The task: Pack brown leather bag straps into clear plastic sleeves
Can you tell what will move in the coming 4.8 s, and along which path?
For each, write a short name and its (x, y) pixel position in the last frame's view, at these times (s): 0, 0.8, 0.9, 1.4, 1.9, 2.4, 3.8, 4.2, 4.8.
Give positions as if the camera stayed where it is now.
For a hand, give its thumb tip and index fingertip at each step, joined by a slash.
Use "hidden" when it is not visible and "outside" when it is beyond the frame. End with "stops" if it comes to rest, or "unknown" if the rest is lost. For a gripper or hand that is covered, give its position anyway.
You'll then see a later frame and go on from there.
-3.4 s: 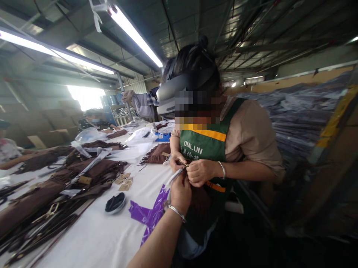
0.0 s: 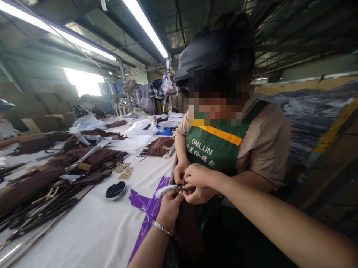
brown leather bag with gold hardware: (187, 225) (186, 230) (187, 230) (184, 229) (178, 233) (175, 236) (180, 217) (172, 216) (174, 222)
small translucent white plastic sleeve: (166, 190) (186, 172) (183, 171) (176, 166) (168, 171) (170, 168) hidden hidden hidden
left hand: (187, 192)/(186, 192) (183, 193)/(184, 192) (183, 192)/(184, 192) (182, 192)/(184, 192) (179, 193)/(182, 193) (177, 194)/(182, 195) (172, 212)/(175, 208) (168, 218)/(173, 223) (168, 232)/(172, 225)
right hand: (177, 175)/(177, 172) (175, 180)/(177, 177) (175, 179)/(175, 177) (167, 171)/(167, 177) (158, 178)/(164, 184) (160, 176)/(161, 177) (175, 190)/(177, 185) (173, 198)/(178, 196) (180, 199)/(184, 197)

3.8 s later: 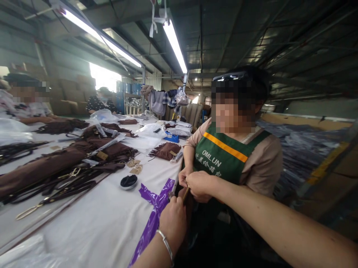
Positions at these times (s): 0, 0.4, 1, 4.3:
brown leather bag with gold hardware: (187, 212) (183, 209) (185, 213) (199, 229)
left hand: (181, 206)/(183, 204) (180, 208)/(182, 215) (181, 218)/(183, 215) unknown
right hand: (185, 189)/(187, 186) (185, 194)/(188, 194) (191, 196)/(193, 196) (210, 208)/(212, 211)

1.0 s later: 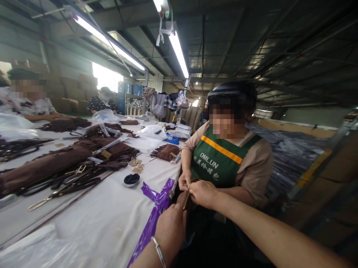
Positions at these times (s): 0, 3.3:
brown leather bag with gold hardware: (185, 208) (198, 222)
right hand: (191, 193)/(192, 194) (208, 204)/(210, 208)

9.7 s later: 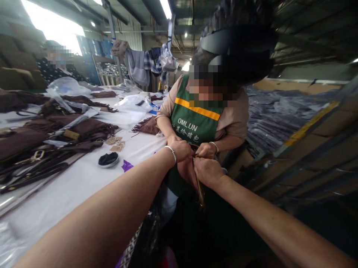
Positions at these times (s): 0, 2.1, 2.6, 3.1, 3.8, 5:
brown leather bag with gold hardware: (190, 177) (179, 177) (180, 177) (179, 177) (182, 164) (179, 177)
left hand: (194, 159)/(191, 155) (178, 159)/(182, 161) (175, 158)/(175, 161) (179, 160)/(181, 162) (181, 156)/(184, 159) (180, 158)/(179, 160)
right hand: (196, 166)/(197, 164) (186, 163)/(184, 162) (179, 159)/(180, 159) (187, 165)/(185, 165) (186, 161)/(186, 162) (186, 163)/(186, 162)

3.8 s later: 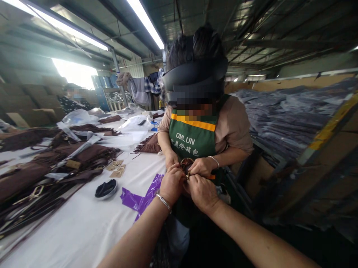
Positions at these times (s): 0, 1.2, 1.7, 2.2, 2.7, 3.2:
brown leather bag with gold hardware: (187, 186) (185, 204) (186, 203) (191, 195) (191, 192) (189, 205)
left hand: (185, 176)/(188, 179) (183, 178)/(182, 182) (184, 178)/(185, 180) (185, 180)/(191, 177) (197, 194)/(191, 189) (185, 194)/(187, 196)
right hand: (191, 181)/(192, 183) (190, 185)/(191, 183) (193, 186)/(194, 183) (194, 183)/(193, 183) (196, 185)/(194, 187) (191, 189)/(190, 189)

